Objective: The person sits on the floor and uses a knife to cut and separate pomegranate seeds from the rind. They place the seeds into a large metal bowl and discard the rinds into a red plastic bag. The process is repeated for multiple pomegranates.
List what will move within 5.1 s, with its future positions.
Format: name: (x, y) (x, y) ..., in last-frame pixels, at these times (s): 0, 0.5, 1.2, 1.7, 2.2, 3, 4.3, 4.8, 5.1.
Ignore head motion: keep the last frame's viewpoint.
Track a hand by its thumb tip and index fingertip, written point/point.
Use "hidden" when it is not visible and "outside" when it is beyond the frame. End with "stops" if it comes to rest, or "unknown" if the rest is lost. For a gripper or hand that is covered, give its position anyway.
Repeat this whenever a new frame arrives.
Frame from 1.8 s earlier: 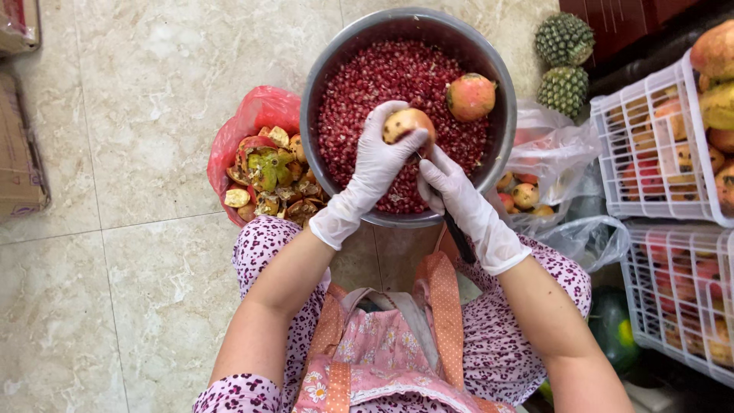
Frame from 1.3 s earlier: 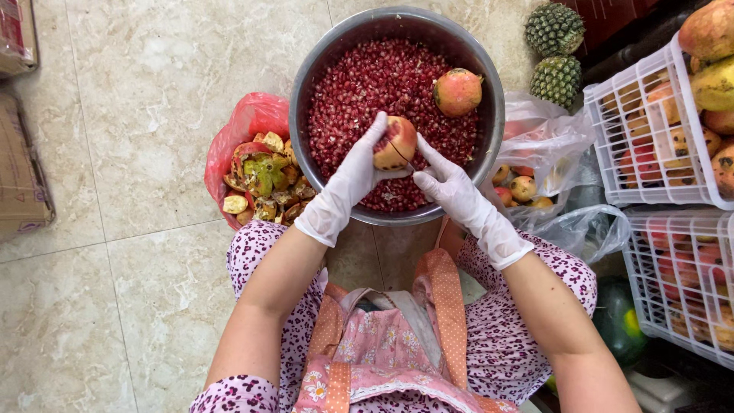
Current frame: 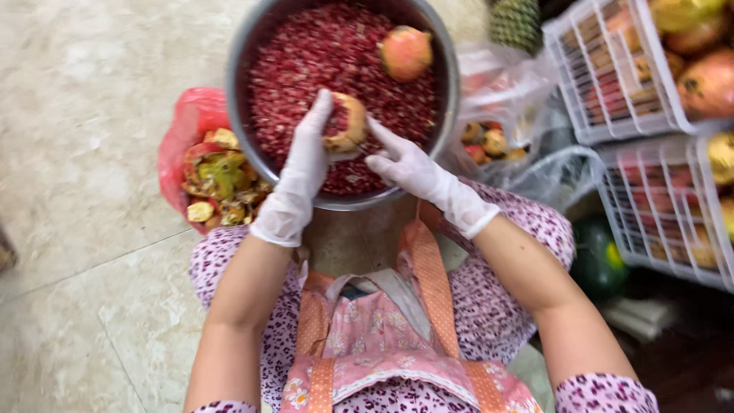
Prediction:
cut pomegranate with spotted rind: (343, 123) (342, 111) (339, 120) (334, 105) (340, 105) (348, 107) (336, 107) (335, 65) (335, 78)
black-handled knife: (369, 151) (376, 149) (370, 142) (390, 169) (412, 198) (401, 181) (360, 101) (451, 93) (389, 106)
left hand: (321, 97)/(346, 105) (325, 96)/(334, 93) (331, 97)/(337, 94) (310, 90)/(327, 88) (355, 112)/(328, 85) (338, 90)/(334, 89) (313, 78)/(341, 93) (330, 51)/(314, 40) (334, 77)/(314, 78)
right hand: (370, 161)/(368, 116) (379, 162)/(373, 127) (364, 158)/(366, 116) (373, 150)/(376, 108) (360, 141)/(353, 118) (367, 108)/(363, 111) (336, 131)/(340, 75) (495, 54)/(448, 58) (416, 139)/(405, 110)

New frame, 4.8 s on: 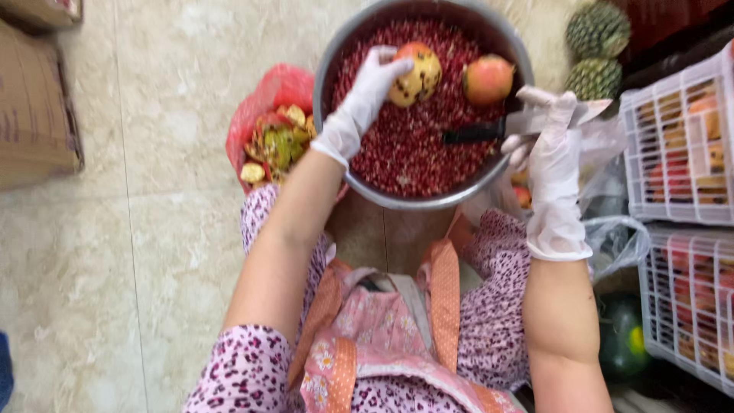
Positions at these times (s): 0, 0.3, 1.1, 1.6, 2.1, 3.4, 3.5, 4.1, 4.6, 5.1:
cut pomegranate with spotted rind: (414, 75) (411, 86) (425, 95) (429, 85) (427, 96) (420, 97) (417, 95) (415, 92) (414, 90) (425, 85)
black-handled knife: (518, 124) (461, 117) (466, 123) (433, 131) (430, 137) (437, 134) (436, 134) (420, 133) (450, 131) (463, 123)
left hand: (415, 61)/(402, 48) (411, 85)/(391, 81) (413, 89)/(432, 83) (420, 88)/(426, 84) (424, 125)/(426, 120) (415, 108)/(416, 83) (413, 98)/(419, 90) (420, 99)/(432, 93) (426, 107)/(431, 94) (410, 101)/(424, 96)
right hand: (573, 98)/(524, 92) (476, 153)/(474, 126) (456, 169)/(480, 136) (430, 165)/(428, 157) (429, 162)/(424, 160) (436, 157)/(425, 162) (437, 156)/(425, 160) (421, 162)/(418, 160) (428, 163)/(424, 163) (437, 158)/(432, 158)

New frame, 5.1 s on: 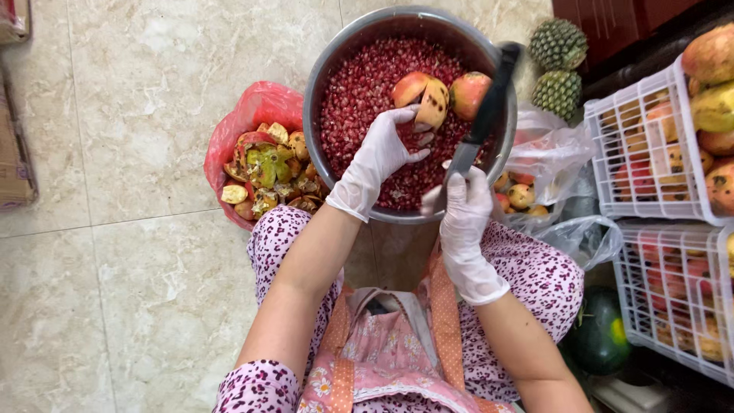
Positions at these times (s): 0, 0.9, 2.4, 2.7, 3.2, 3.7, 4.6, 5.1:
cut pomegranate with spotted rind: (422, 100) (421, 108) (412, 106) (413, 104) (414, 108) (416, 107) (414, 105) (403, 108)
black-handled knife: (471, 138) (439, 143) (461, 137) (459, 140) (455, 147) (460, 138) (441, 149) (422, 157)
left hand: (409, 116)/(421, 111) (408, 99)/(420, 95) (404, 108)/(415, 105) (406, 105)/(418, 103) (409, 121)/(416, 118) (411, 118)/(412, 112) (412, 102)/(417, 101) (399, 104)/(414, 101)
right hand: (448, 172)/(441, 171) (448, 166)/(443, 169) (433, 174)/(425, 173) (438, 173)/(429, 172) (434, 179)/(428, 180) (445, 175)/(436, 172) (443, 170)/(430, 172) (422, 181)/(414, 181)

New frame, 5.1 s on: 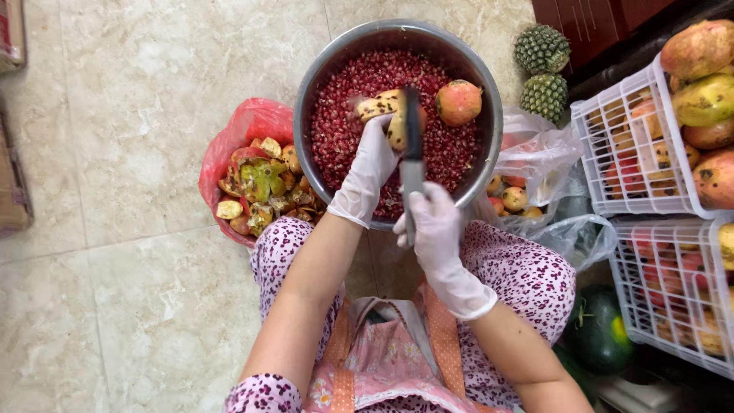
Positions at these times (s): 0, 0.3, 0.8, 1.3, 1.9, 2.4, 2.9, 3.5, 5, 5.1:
cut pomegranate with spotted rind: (392, 116) (395, 112) (399, 117) (402, 116) (404, 104) (404, 113) stops
black-handled knife: (412, 162) (421, 151) (419, 160) (417, 157) (440, 146) (492, 134) (426, 152) (456, 145) (443, 147) (430, 157)
left hand: (388, 112)/(403, 109) (396, 112)/(405, 106) (399, 121)/(409, 113) (402, 118)/(409, 114) (400, 123)/(405, 106) (389, 111)/(403, 109) (390, 113)/(407, 106) (403, 126)/(414, 118) (407, 144)/(387, 87) (416, 149)/(396, 82)
right hand: (413, 186)/(405, 186) (419, 187)/(417, 180) (420, 183)/(413, 179) (427, 182)/(420, 182) (447, 170)/(437, 169) (454, 173)/(449, 169) (421, 187)/(416, 178) (428, 184)/(423, 181) (445, 177)/(434, 173) (441, 177)/(428, 176)

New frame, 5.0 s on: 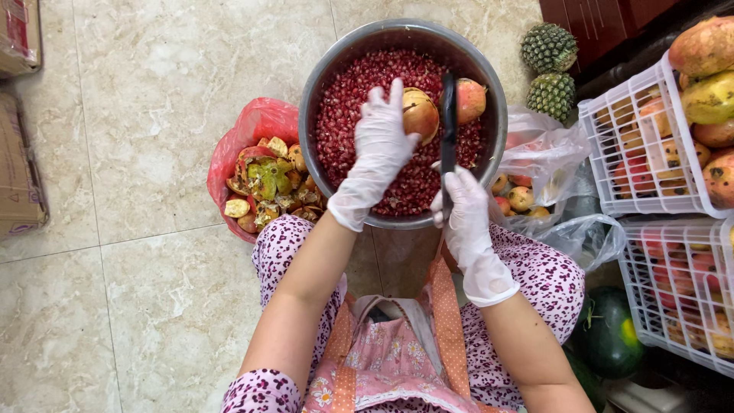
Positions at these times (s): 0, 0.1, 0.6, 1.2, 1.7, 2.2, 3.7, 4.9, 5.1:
cut pomegranate with spotted rind: (417, 115) (413, 114) (411, 107) (399, 104) (395, 131) (403, 139) (402, 143) (393, 151) (294, 96)
black-handled knife: (447, 145) (435, 154) (491, 125) (488, 125) (529, 182) (488, 200) (473, 173) (510, 196) (535, 178)
left hand: (412, 143)/(392, 86) (422, 147)/(401, 80) (406, 132)/(390, 74) (387, 115)/(375, 87) (382, 138)/(396, 125) (392, 146)/(386, 120) (390, 149)/(393, 137) (373, 136)/(384, 136) (274, 97)/(273, 87)
right hand: (450, 174)/(438, 171) (446, 174)/(432, 173) (452, 165)/(442, 164) (460, 164)/(461, 158) (464, 162)/(482, 157) (427, 173)/(442, 171) (429, 165)/(438, 162) (443, 168)/(452, 167) (476, 151)/(488, 149)

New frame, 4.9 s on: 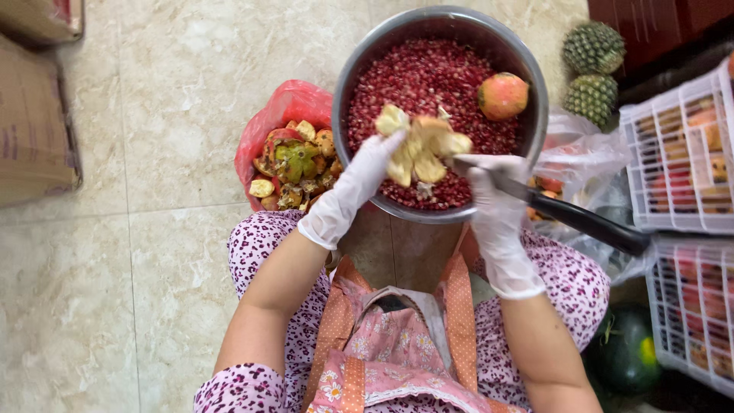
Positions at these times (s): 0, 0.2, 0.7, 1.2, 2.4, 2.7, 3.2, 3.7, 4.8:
cut pomegranate with spotted rind: (421, 146) (326, 82) (310, 129) (303, 129) stops
black-handled knife: (541, 202) (571, 185) (545, 163) (558, 202) (526, 213) (524, 210) (503, 181) (495, 169) (526, 202)
small white pith piece: (424, 190) (424, 190) (424, 190) (424, 190) (418, 175) (417, 170) hidden hidden hidden
left hand: (402, 128)/(413, 130) (307, 82)/(307, 71) (334, 151)/(321, 119) (371, 87)/(368, 74) (418, 171)/(416, 173) (415, 155)/(421, 142) (291, 119)/(294, 111) (274, 129)/(259, 124) (433, 132)/(431, 122)
right hand: (473, 167)/(483, 166) (511, 152)/(523, 151) (489, 144)/(506, 144) (518, 155)/(517, 135) (524, 190)/(531, 144) (520, 191)/(547, 131) (489, 161)/(509, 102) (481, 148)/(493, 101) (521, 173)/(534, 128)

